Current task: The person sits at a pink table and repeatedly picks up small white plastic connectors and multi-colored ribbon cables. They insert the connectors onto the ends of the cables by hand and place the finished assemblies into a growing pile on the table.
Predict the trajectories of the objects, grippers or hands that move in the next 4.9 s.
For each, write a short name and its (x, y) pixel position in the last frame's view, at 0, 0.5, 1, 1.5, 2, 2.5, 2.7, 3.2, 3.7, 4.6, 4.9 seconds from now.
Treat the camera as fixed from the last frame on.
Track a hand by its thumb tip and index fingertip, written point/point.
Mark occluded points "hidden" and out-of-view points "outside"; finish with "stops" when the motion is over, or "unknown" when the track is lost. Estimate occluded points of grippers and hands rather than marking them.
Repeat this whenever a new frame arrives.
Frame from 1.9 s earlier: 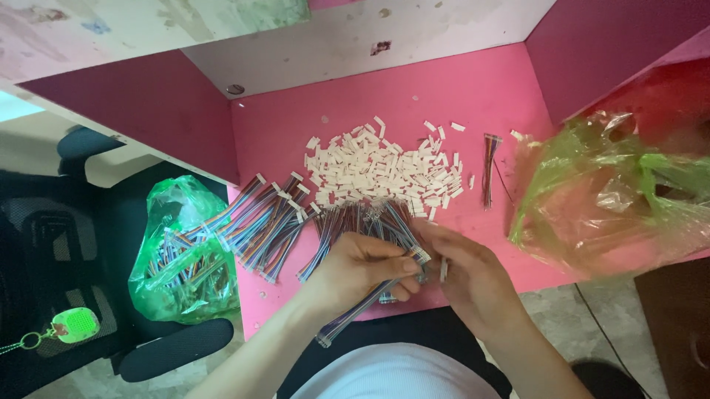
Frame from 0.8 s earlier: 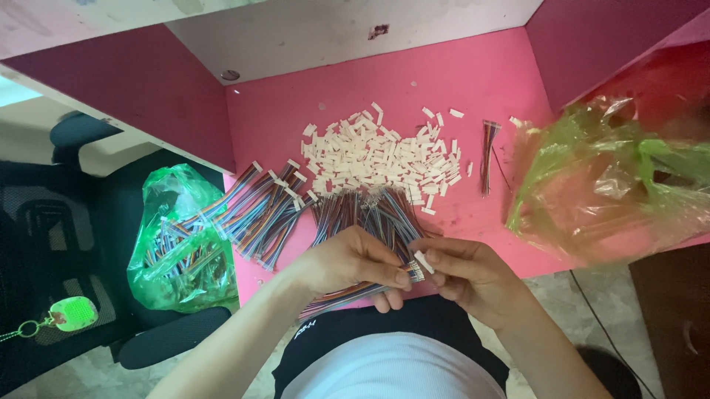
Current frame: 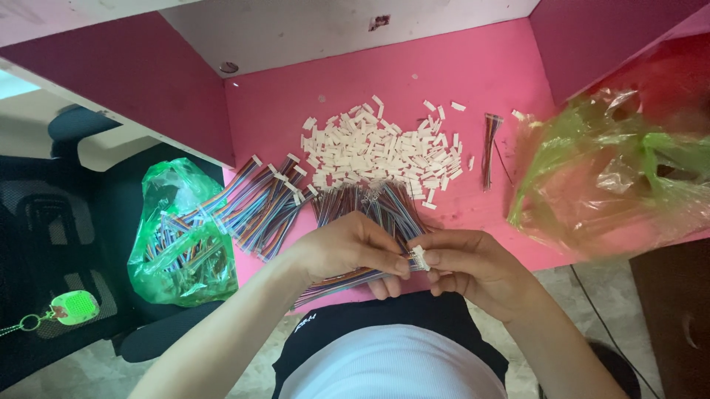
multi-colored ribbon cable: (353, 279) (358, 278) (364, 287) (360, 283) (361, 280) (358, 275) (359, 279) (358, 274) (358, 261) (341, 253) (341, 253)
small white plastic connector: (419, 258) (421, 253) (422, 254) (423, 255) (426, 259) (423, 258) (421, 258) (417, 249) (413, 252) (413, 243) (411, 242)
left hand: (402, 266)/(405, 273) (410, 256)/(411, 265) (416, 255)/(423, 266) (411, 261)/(418, 271) (410, 267)/(412, 276) (408, 266)/(407, 272) (410, 268)/(406, 276) (407, 264)/(405, 274) (406, 263)/(398, 277) (392, 268)/(385, 256) (394, 264)/(394, 254)
right hand: (435, 255)/(417, 245) (435, 244)/(421, 249) (432, 239)/(420, 240) (443, 252)/(422, 244) (444, 254)/(425, 245) (438, 259)/(425, 245) (435, 257)/(423, 246) (424, 257)/(416, 247) (418, 257)/(413, 248) (422, 240)/(414, 237) (424, 240)/(413, 237)

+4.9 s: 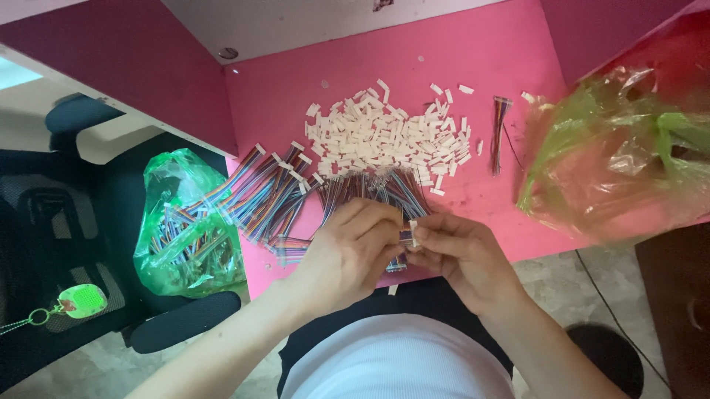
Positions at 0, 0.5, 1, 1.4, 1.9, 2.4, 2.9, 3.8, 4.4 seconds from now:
multi-colored ribbon cable: (342, 243) (348, 243) (361, 262) (345, 245) (232, 180) hidden hidden hidden hidden
handful of white plastic connectors: hidden hidden hidden hidden hidden hidden hidden (429, 189) (415, 232)
left hand: (396, 254)/(396, 244) (403, 249)/(399, 234) (390, 240)/(383, 240) (389, 234)/(383, 231) (246, 172)/(239, 164) (299, 203)/(296, 195) (367, 277)/(347, 249) (344, 203)/(348, 188) (372, 218)/(386, 204)
right hand: (426, 229)/(416, 226) (422, 227)/(413, 227) (420, 239)/(411, 233) (410, 231)/(403, 227) (390, 126)/(417, 107) (356, 128)/(358, 114) (395, 79)/(394, 87) (412, 145)/(392, 163) (382, 223)/(377, 233)

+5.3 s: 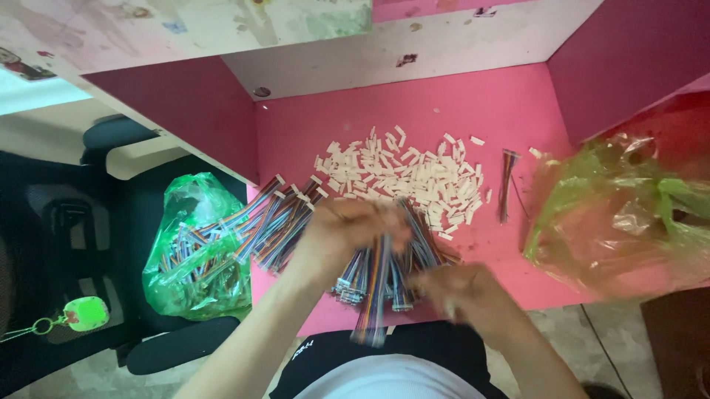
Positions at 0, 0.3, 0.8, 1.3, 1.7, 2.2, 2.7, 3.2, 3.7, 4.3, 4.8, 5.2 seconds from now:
handful of white plastic connectors: (451, 308) (466, 279) (464, 264) (463, 268) (455, 277) (443, 270) (456, 291) (463, 292) (465, 286) (452, 282) (449, 285) (451, 289)
multi-colored ribbon cable: (376, 286) (397, 307) (401, 297) (389, 299) (385, 290) (381, 294) (376, 295) (369, 294) (369, 291) (369, 294) (375, 278) (381, 273)
left hand: (382, 203)/(394, 208) (424, 265)/(429, 269) (418, 261)/(424, 266) (422, 257)/(430, 265) (414, 254)/(423, 266) (409, 261)/(420, 266) (411, 264)/(421, 270) (408, 279)/(409, 289) (410, 277)/(411, 286) (412, 274)/(405, 288) (406, 277)/(399, 289) (406, 271)/(393, 278)
right hand: (425, 281)/(419, 297) (449, 239)/(423, 246) (425, 246)/(419, 241) (432, 246)/(422, 249) (435, 244)/(422, 251) (442, 242)/(407, 232) (435, 260)/(423, 266) (436, 268)/(422, 264) (435, 272)/(426, 263) (426, 268)/(420, 261) (421, 270)/(417, 262) (429, 264)/(421, 258)

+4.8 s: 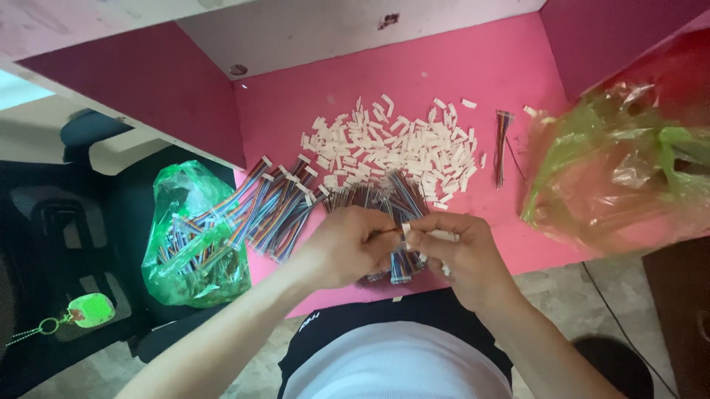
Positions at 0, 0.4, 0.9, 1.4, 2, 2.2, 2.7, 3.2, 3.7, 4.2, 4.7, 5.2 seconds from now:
handful of white plastic connectors: (444, 254) (446, 258) (452, 256) (448, 259) (440, 250) (469, 228) (445, 282) (459, 298) (444, 281) (438, 260) (439, 270) (443, 286)
multi-colored ribbon cable: (349, 250) (358, 244) (349, 236) (349, 239) (326, 224) (291, 199) (285, 192) stops
small white plastic connector: (406, 233) (411, 230) (416, 225) (412, 228) (379, 208) (364, 202) (326, 187) stops
multi-colored ribbon cable: hidden hidden hidden hidden hidden hidden hidden (398, 234) (395, 213) (383, 193) (383, 205) (381, 216)
left hand: (396, 249)/(391, 262) (396, 242)/(383, 250) (393, 244)/(381, 233) (392, 245)/(383, 236) (365, 221)/(363, 215) (342, 197)/(335, 183) (396, 249)/(397, 243) (361, 220)/(375, 230) (401, 235)/(418, 237) (407, 237)/(414, 236) (393, 216)/(407, 223) (359, 158)/(378, 162)
right hand: (414, 241)/(409, 233) (421, 234)/(414, 228) (426, 226)/(420, 224) (422, 227)/(417, 228) (426, 219)/(417, 223) (467, 192)/(454, 201) (423, 249)/(406, 263) (431, 274)/(433, 280) (411, 259)/(407, 265) (408, 255)/(409, 261) (405, 256)/(409, 269) (406, 270)/(411, 283)

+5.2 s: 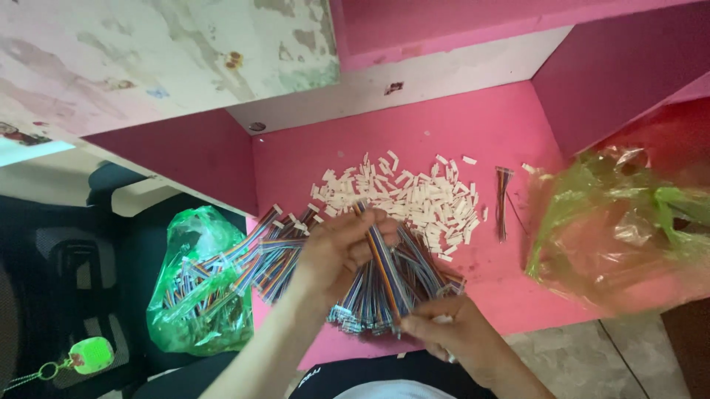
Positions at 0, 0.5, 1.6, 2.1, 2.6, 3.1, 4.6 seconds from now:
handful of white plastic connectors: (446, 337) (455, 297) (453, 291) (446, 310) (456, 316) (461, 317) (447, 297)
multi-colored ribbon cable: (384, 266) (393, 317) (373, 315) (365, 327) (347, 319) (346, 316) (355, 297)
small white plastic connector: hidden hidden hidden (408, 277) (416, 293) (418, 295) (408, 281)
left hand: (363, 213)/(381, 216) (421, 285)/(426, 289) (405, 275)/(414, 279) (405, 301)/(414, 308) (398, 304)/(400, 314) (400, 305)/(398, 315) (402, 295)/(395, 312)
right hand: (408, 320)/(414, 333) (433, 252)/(435, 280) (458, 255)/(407, 251) (428, 278)/(411, 274) (430, 289)/(414, 286) (429, 293)/(414, 285) (414, 291)/(409, 280)

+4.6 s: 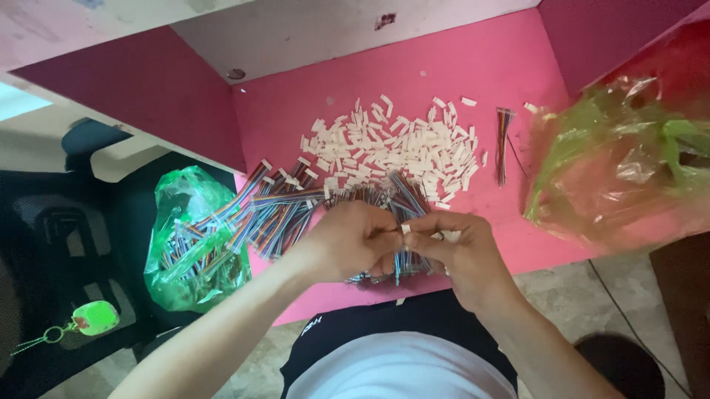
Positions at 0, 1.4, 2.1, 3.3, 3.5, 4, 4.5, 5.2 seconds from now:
handful of white plastic connectors: (447, 246) (456, 228) hidden (471, 286) (483, 293) (475, 274) (467, 254) (455, 261)
multi-colored ribbon cable: (349, 246) (287, 195) stops
small white plastic connector: (406, 232) (326, 191) stops
multi-colored ribbon cable: hidden hidden hidden (411, 216) (416, 220) (406, 216) (389, 270) (380, 272)
left hand: (401, 244)/(393, 262) (376, 216)/(375, 202) (408, 238)/(406, 230) (429, 234)/(428, 243) (374, 190)/(403, 199) (407, 211)/(419, 217) (427, 235)/(434, 239) (413, 233)/(422, 241)
right hand: (413, 241)/(407, 230) (435, 232)/(445, 221) (438, 231)/(447, 226) (442, 247)/(435, 268) (444, 264)/(438, 280) (416, 271)/(407, 278) (444, 206)/(447, 239) (437, 213)/(421, 226)

